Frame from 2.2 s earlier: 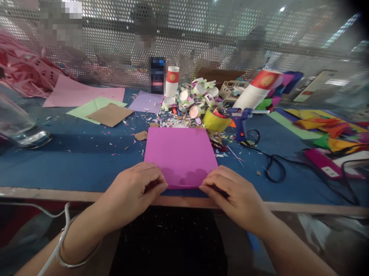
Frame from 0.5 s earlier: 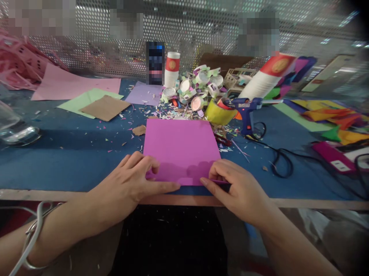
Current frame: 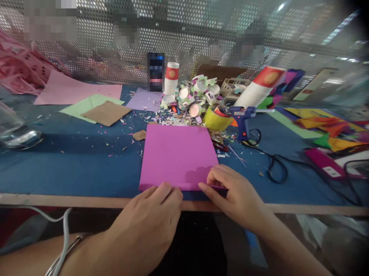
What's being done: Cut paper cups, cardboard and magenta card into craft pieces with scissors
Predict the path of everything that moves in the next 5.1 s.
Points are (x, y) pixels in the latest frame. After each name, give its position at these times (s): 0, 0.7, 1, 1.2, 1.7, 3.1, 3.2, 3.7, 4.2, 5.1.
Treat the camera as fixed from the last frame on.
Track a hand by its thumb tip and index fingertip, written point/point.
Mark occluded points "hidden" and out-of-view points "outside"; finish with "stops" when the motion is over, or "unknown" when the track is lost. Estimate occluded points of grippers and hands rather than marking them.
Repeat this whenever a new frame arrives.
left hand: (167, 214)/(174, 210) (179, 208)/(185, 199) (187, 212)/(192, 196) (189, 210)/(196, 193) (190, 215)/(198, 192) (192, 207)/(205, 186) (185, 208)/(202, 187) (144, 206)/(173, 185) (159, 214)/(180, 189) (184, 216)/(202, 193)
right hand: (201, 182)/(213, 191) (202, 182)/(213, 190) (206, 181)/(217, 191) (206, 179)/(216, 190) (208, 178)/(221, 188) (219, 208)/(215, 191) (219, 209)/(215, 190) (220, 208)/(222, 187) (183, 211)/(185, 191) (210, 206)/(207, 188)

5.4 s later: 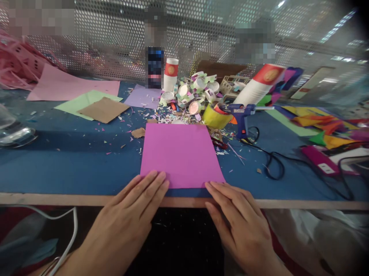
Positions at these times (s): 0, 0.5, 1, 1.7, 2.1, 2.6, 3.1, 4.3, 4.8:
magenta card sheet: (180, 155) (181, 154) (184, 154) (133, 38) (164, 85) (151, 87) (150, 97) (159, 108) (157, 106)
small dark scissors: (219, 142) (219, 142) hidden hidden (213, 137) (214, 127) (205, 130) (203, 144) (203, 144)
left hand: (144, 210)/(171, 185) (148, 211)/(164, 185) (130, 224)/(135, 223) (152, 95)/(152, 97) (160, 113)/(156, 113) (148, 104)/(146, 105) (151, 104)/(151, 109) (159, 116)/(158, 121) (159, 116)/(159, 119)
right hand: (210, 203)/(206, 185) (226, 187)/(226, 181) (245, 181)/(246, 183) (214, 145)/(212, 144) (210, 138)/(210, 139) (214, 122)/(214, 128) (199, 132)/(198, 123) (194, 148)/(192, 140) (195, 145)/(193, 140)

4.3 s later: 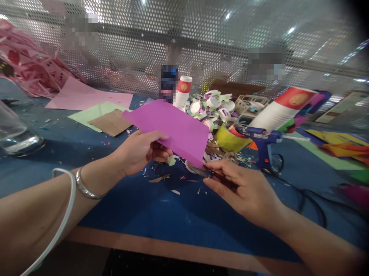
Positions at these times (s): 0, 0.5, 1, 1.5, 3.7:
magenta card sheet: (170, 129) (168, 126) (169, 126) (175, 123) (207, 46)
small dark scissors: (218, 176) (218, 175) (218, 175) (220, 177) (247, 127)
left hand: (169, 136)/(167, 142) (168, 136)/(169, 141) (170, 136)/(170, 140) (172, 137)/(174, 143) (144, 95)/(148, 94)
right hand: (207, 179)/(204, 168) (209, 176)/(206, 169) (209, 176)/(208, 171) (210, 177)/(211, 176) (218, 141)/(219, 138)

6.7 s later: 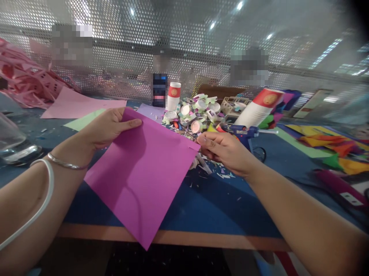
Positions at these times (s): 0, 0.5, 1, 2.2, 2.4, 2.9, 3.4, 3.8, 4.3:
magenta card sheet: (144, 170) (141, 159) (142, 157) (142, 156) (141, 156) (142, 160) (145, 162) (149, 168) (151, 170)
small dark scissors: (203, 144) (200, 147) (199, 146) (205, 143) (208, 144) (212, 147) (210, 148) (207, 148) (206, 148)
left hand: (144, 122)/(143, 123) (141, 116)/(138, 116) (141, 116)/(139, 116) (137, 113)/(134, 112) (136, 112)/(132, 112) (137, 113)/(135, 112) (139, 113)/(138, 113) (145, 119)/(141, 120) (147, 121)/(145, 121)
right hand: (198, 138)/(205, 152) (195, 144)/(197, 155) (193, 144)/(198, 155) (200, 138)/(210, 153) (203, 136)/(206, 152) (203, 134)/(203, 153) (202, 137)/(203, 157) (199, 139)/(203, 156) (199, 138)/(206, 155)

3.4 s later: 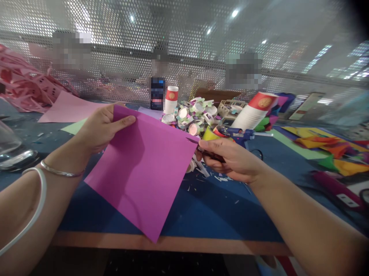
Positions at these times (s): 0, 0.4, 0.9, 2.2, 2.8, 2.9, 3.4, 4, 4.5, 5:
magenta card sheet: (142, 166) (146, 172) (148, 174) (149, 180) (152, 186) (152, 186) (152, 186) (152, 190) (156, 190) (150, 191)
small dark scissors: (207, 152) (204, 152) (202, 151) (194, 149) (189, 148) (189, 149) (188, 150) (194, 149) (189, 150) (186, 152)
left hand: (137, 118)/(136, 117) (142, 123)/(138, 124) (144, 125)/(142, 125) (147, 129)/(144, 130) (151, 132)/(147, 133) (151, 132)/(147, 134) (150, 132)/(147, 133) (150, 133)/(147, 131) (155, 133)/(150, 135) (152, 136)/(144, 139)
right hand: (199, 141)/(200, 160) (196, 143)/(200, 159) (195, 142)/(203, 158) (190, 148)/(194, 160) (189, 150)/(190, 161) (189, 150)/(193, 162) (187, 151)/(192, 164) (193, 148)/(202, 165) (190, 150)/(192, 166) (186, 152)/(187, 166)

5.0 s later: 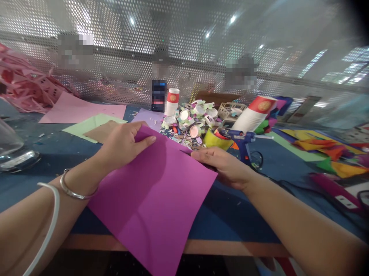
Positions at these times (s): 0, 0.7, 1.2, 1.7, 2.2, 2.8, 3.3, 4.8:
magenta card sheet: (154, 193) (156, 196) (155, 195) (156, 197) (157, 199) (159, 199) (163, 201) (167, 202)
left hand: (156, 138)/(147, 141) (158, 141)/(152, 143) (158, 141)/(153, 141) (160, 142)/(155, 142) (162, 144)/(156, 144) (164, 145)/(158, 145) (164, 144)/(159, 143) (166, 141)/(160, 142)
right hand: (190, 154)/(190, 168) (189, 154)/(191, 168) (191, 155)/(195, 169) (189, 155)/(194, 170) (189, 157)/(196, 171) (187, 157)/(194, 172) (188, 154)/(189, 167) (188, 154)/(186, 161)

